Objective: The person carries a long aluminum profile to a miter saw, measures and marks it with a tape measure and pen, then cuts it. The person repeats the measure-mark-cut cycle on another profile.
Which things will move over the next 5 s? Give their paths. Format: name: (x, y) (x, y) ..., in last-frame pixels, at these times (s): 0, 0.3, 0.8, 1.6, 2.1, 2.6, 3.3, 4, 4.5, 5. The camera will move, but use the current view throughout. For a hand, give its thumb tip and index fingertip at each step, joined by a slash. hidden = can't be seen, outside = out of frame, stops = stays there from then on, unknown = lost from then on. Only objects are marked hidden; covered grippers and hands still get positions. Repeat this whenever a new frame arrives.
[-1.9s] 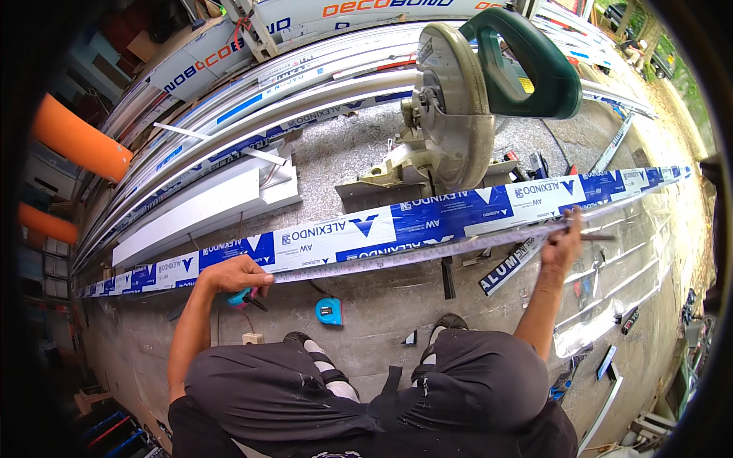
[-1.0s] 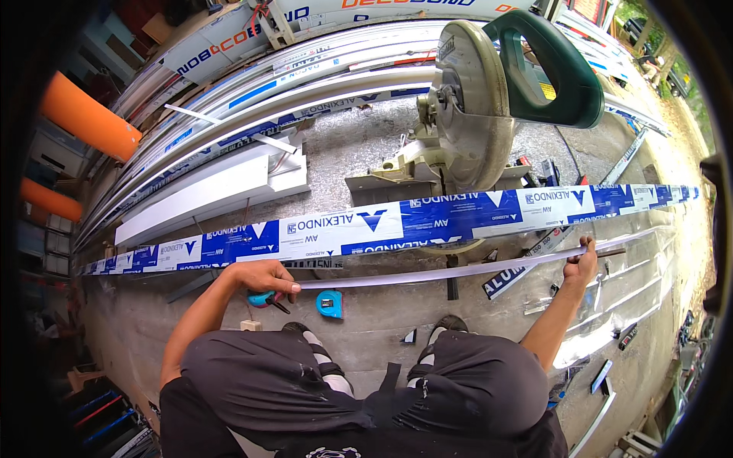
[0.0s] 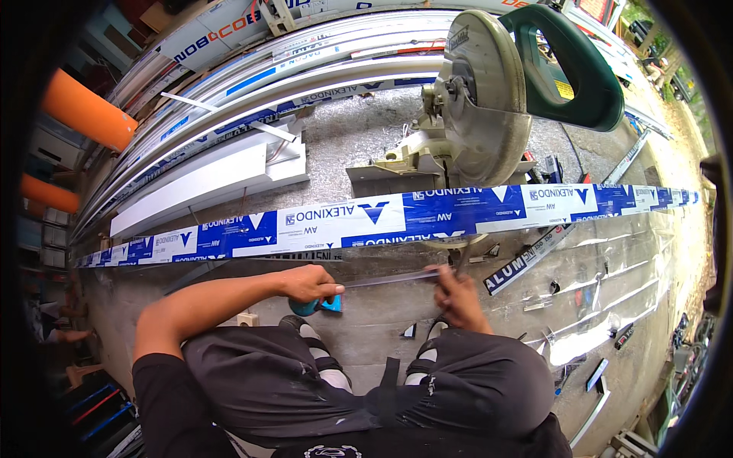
long aluminum profile with blue-white film: (372, 220) (372, 220) (372, 220) (401, 202) stops
teal and pink tape measure: (302, 306) (339, 321) (393, 303) stops
dark brown marking pen: (454, 263) (408, 285) (399, 287) (405, 290) stops
miter saw with green handle: (486, 103) (486, 103) (486, 103) (486, 103) (486, 103) (493, 103) (495, 149) (493, 162) (491, 164) (493, 153)
left hand: (344, 289)/(329, 302) (377, 305)/(362, 319) (307, 264)/(309, 212) (343, 239)/(334, 174) (355, 236)/(349, 170) (373, 234)/(360, 170) (371, 228)/(361, 168) stops
right hand: (446, 267)/(431, 272) (413, 297)/(416, 288) (418, 307)/(416, 288) (419, 314)/(420, 291) (586, 144)/(621, 120) (562, 2)/(562, 49) (592, 121)/(560, 157) (590, 157)/(552, 180) (588, 164)/(551, 187) (593, 137)/(557, 168)

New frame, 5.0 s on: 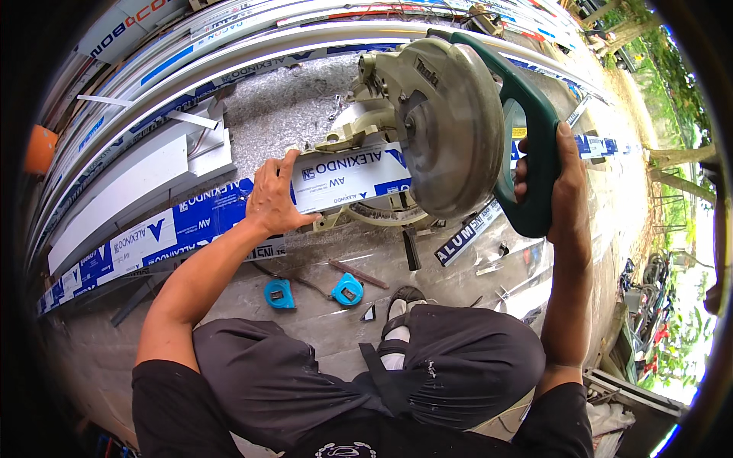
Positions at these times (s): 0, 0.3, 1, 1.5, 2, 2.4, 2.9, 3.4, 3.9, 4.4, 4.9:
long aluminum profile with blue-white film: (340, 180) (339, 181) (341, 179) (337, 182) (335, 182) (338, 182) (345, 177) (228, 205) (243, 201) (243, 199) (235, 202)
shorter aluminum profile piece with blue-white film: hidden hidden hidden hidden hidden hidden hidden (534, 168) (590, 246) (584, 266) (594, 241)
miter saw with green handle: (450, 129) (446, 139) (438, 132) (426, 136) (424, 141) (438, 140) (460, 97) stops
left hand: (311, 214)/(296, 151) (311, 215)/(296, 152) (301, 213)/(288, 152) (296, 213)/(283, 152) (296, 214)/(282, 151) (301, 212)/(286, 150) (309, 211)/(294, 147) (299, 210)/(283, 148) stops
right hand: (566, 125)/(522, 148) (557, 150)/(512, 165) (531, 159)/(497, 179) (510, 185)/(483, 198) (494, 203)/(473, 202) (519, 163)/(496, 180) (578, 106)/(550, 110) (507, 168)/(502, 170) (559, 286)/(551, 285) (536, 318)/(535, 323) (554, 276)/(554, 277)

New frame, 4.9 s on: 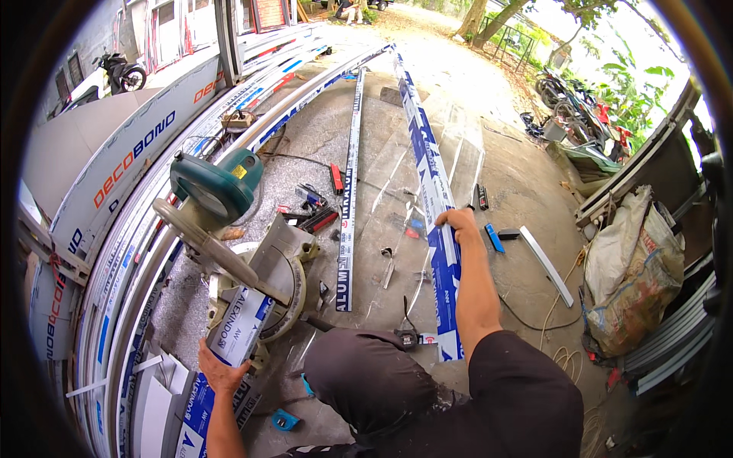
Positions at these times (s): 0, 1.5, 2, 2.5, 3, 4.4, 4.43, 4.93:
long aluminum profile with blue-white film: (208, 392) (200, 391) (194, 417) (222, 445) (224, 425) (289, 288) (288, 283) (273, 296)
shorter aluminum profile piece with blue-white film: (429, 172) (517, 214) (481, 213) stops
left hand: (244, 366)/(201, 339) (239, 366)/(196, 339) (223, 425)/(183, 388) (245, 437)/(212, 408) (256, 430)/(215, 390) (255, 405)/(215, 376) (256, 403)/(216, 371) (236, 431)/(197, 405)
right hand: (438, 224)/(441, 223) (518, 262)/(522, 261) (478, 254)/(490, 242) (315, 350)/(313, 344) (344, 231)/(331, 238) (312, 251)/(321, 241) (314, 242)/(320, 233) (327, 212)/(327, 215)

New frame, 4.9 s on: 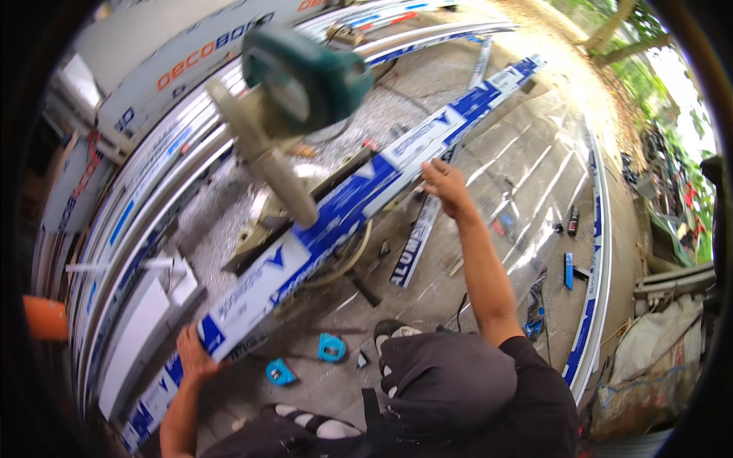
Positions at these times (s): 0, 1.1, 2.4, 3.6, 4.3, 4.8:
long aluminum profile with blue-white film: (321, 229) (251, 283) (251, 283) (251, 283) (241, 283) (217, 317)
teal and pink tape measure: (331, 348) (331, 348) (357, 321) (348, 370) (360, 290) (341, 298)
dark brown marking pen: (332, 331) (329, 328) (350, 298) hidden hidden hidden
left hand: (225, 361)/(193, 323) (275, 372)/(268, 352) (308, 348)/(307, 345) (111, 341)/(122, 345) (204, 346)/(213, 347) (160, 389)/(172, 385)
right hand: (423, 167)/(420, 170) (353, 330)/(341, 320) (346, 324)/(347, 319) (405, 330)/(383, 322) (383, 289)/(352, 293) (365, 293)/(332, 298)

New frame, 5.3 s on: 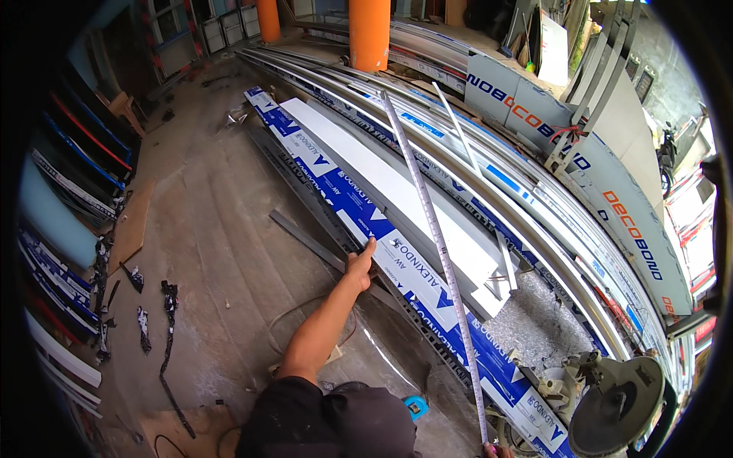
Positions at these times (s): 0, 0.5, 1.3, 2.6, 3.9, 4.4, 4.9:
long aluminum profile with blue-white film: (407, 266) (415, 275) (415, 275) (405, 273) (510, 411) (493, 394) (495, 405)
teal and pink tape measure: (490, 451) (486, 422) (443, 350) (414, 251) (551, 456) (549, 454) (544, 453)
dark brown marking pen: hidden (469, 438) (424, 361) (391, 250) (545, 457) (544, 456) (536, 456)
left hand: (373, 236)/(365, 244) (425, 305)/(436, 321) (339, 236)/(347, 243) (404, 290)/(405, 301) (451, 384)/(501, 356) (384, 306)/(430, 285) (407, 350)/(472, 314)
right hand: outside/(486, 447) (482, 439)/(478, 418) (437, 364)/(433, 343) (416, 256)/(411, 251) outside/(554, 455) outside/(553, 453) outside/(548, 453)

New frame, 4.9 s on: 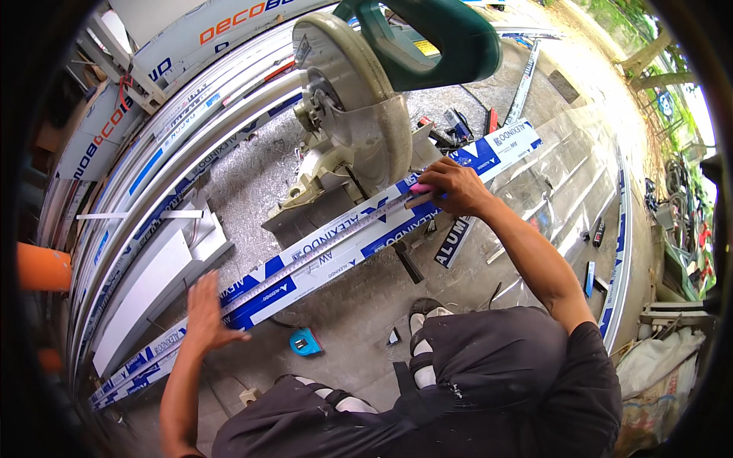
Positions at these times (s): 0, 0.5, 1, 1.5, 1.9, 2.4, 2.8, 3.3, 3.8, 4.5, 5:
long aluminum profile with blue-white film: (315, 259) (308, 261) (299, 263) (318, 261) stops
teal and pink tape measure: (423, 188) (419, 192) (423, 191) (417, 195) (406, 200) (400, 199) stops
dark brown marking pen: (423, 199) (420, 202) (427, 198) (422, 200) (413, 207) (439, 219) (415, 237) stops
left hand: (243, 341)/(211, 275) (268, 315)/(255, 266) (256, 320)/(244, 264) (373, 221)/(359, 216) (379, 223)/(368, 213) stops
right hand: (434, 192)/(424, 183) (433, 199)/(419, 188) (438, 200)/(424, 185) (432, 204)/(417, 187) (419, 210)/(406, 189) (422, 207)/(402, 218) (381, 232)/(383, 224) stops

